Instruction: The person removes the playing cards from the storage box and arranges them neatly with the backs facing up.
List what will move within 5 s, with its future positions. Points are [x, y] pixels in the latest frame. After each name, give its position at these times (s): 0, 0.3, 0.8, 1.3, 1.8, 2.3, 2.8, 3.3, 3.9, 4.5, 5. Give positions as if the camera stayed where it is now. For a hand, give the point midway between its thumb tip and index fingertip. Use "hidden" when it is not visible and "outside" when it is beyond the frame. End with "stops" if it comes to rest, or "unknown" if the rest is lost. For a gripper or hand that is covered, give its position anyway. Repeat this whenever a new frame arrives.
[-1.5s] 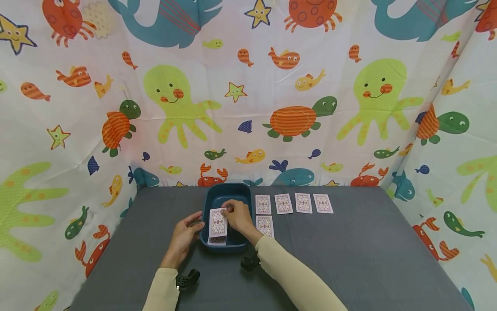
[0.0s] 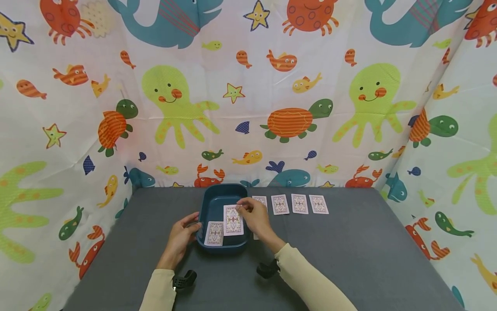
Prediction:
playing card with red patterned back: [233, 220] [240, 220] [249, 220] [260, 222] [272, 224] [281, 226] stops
right hand: [239, 205] [245, 205] [254, 205] [266, 207] [277, 209] [285, 212] [288, 214] [287, 216] [288, 216] [289, 213] [284, 209]

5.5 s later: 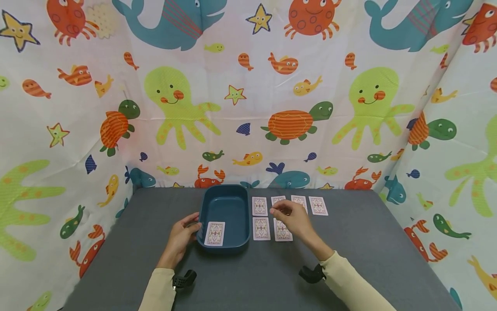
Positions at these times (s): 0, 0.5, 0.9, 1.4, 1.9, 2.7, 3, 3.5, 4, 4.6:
right hand: [273, 210] [258, 211] [249, 216] [237, 215] [228, 210] [222, 208] [221, 209] [220, 215] [221, 220] [222, 225]

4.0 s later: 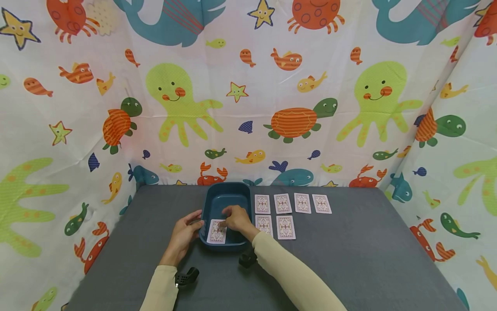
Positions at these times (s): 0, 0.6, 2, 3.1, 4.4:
playing card with red patterned back: [217, 232] [217, 231] [216, 226] [221, 217] [238, 224]
right hand: [224, 218] [225, 223] [223, 215] [229, 204] [245, 210]

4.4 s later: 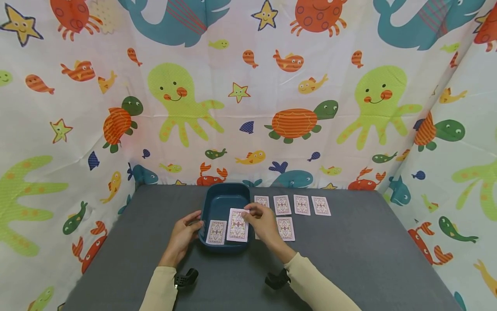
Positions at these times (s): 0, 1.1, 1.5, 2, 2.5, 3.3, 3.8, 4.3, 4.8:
playing card with red patterned back: [238, 225] [269, 228] [283, 231] [296, 232] [305, 231] stops
right hand: [245, 210] [275, 214] [289, 218] [301, 219] [309, 217] [311, 218] stops

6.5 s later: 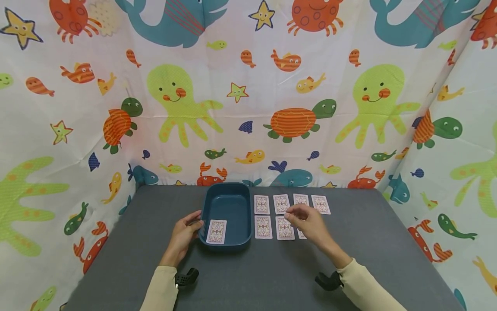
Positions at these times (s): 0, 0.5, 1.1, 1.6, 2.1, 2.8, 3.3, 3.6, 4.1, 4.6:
right hand: [287, 213] [267, 214] [253, 212] [244, 210] [232, 208] [220, 210] [219, 214] [221, 218] [222, 223] [224, 228]

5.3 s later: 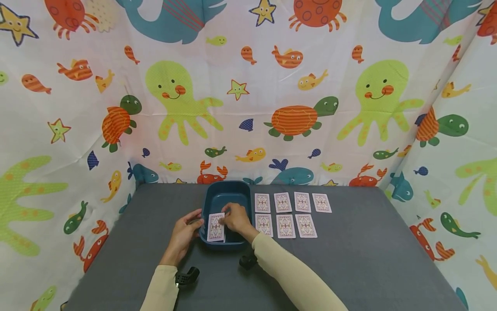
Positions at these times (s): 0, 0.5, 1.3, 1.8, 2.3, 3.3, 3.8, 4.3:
playing card with red patterned back: [216, 227] [217, 219] [225, 217] [231, 221] [245, 224] [280, 229] [297, 229] [315, 231]
right hand: [224, 216] [225, 207] [232, 204] [238, 207] [253, 210] [285, 214] [303, 215] [320, 217]

